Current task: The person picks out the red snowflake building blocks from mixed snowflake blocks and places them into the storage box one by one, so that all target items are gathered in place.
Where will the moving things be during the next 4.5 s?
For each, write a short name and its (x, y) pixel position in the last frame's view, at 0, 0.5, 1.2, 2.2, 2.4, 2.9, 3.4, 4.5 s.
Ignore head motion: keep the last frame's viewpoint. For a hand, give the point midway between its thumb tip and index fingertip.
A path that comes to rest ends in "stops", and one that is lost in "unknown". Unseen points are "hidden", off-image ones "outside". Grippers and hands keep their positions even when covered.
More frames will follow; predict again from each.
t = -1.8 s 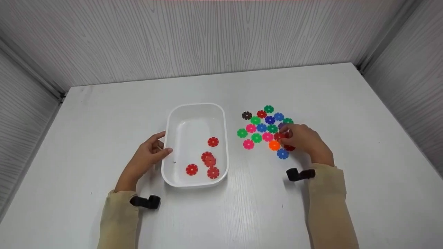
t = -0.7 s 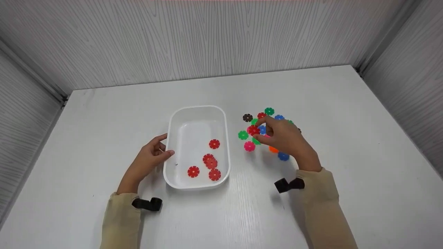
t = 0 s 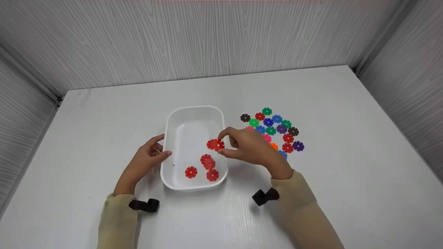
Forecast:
red snowflake block: (218, 145) (193, 159) (198, 168) (200, 176) stops
right hand: (217, 143) (193, 157) (197, 165) (222, 139) (238, 129) (270, 117) (294, 122) (286, 134)

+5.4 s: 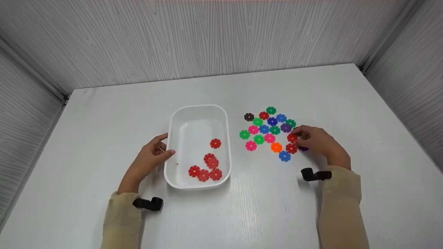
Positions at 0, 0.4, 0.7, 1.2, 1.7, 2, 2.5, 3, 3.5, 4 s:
red snowflake block: (292, 138) (292, 138) (291, 138) (292, 138) (289, 130) (274, 128) (244, 134) (214, 145) (195, 149) (197, 154)
right hand: (290, 136) (290, 136) (290, 137) (290, 136) (286, 129) (272, 129) (242, 133) (212, 144) (194, 148) (193, 148)

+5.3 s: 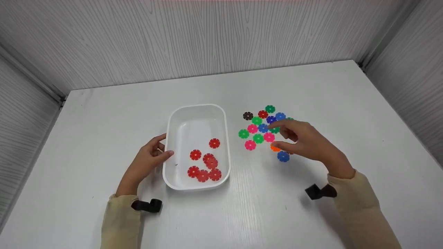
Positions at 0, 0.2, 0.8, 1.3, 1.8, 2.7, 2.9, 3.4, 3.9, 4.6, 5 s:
red snowflake block: (290, 149) (290, 149) (290, 149) (290, 149) (290, 150) (291, 151) (293, 148) (287, 142) (240, 144) (198, 161) (190, 165)
right hand: (268, 135) (283, 135) (302, 142) (290, 146) (290, 148) (291, 150) (292, 148) (285, 143) (239, 144) (198, 159) (189, 163)

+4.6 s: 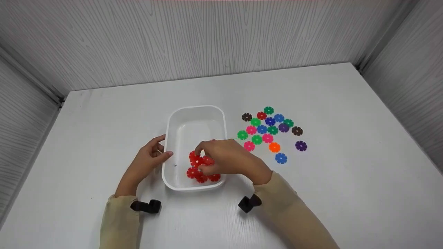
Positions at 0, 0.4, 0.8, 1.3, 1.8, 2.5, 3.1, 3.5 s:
red snowflake block: (197, 162) (189, 166) (180, 169) (183, 174) stops
right hand: (197, 159) (188, 164) (181, 165) (178, 167) (177, 163) (217, 116) (254, 107) (261, 111)

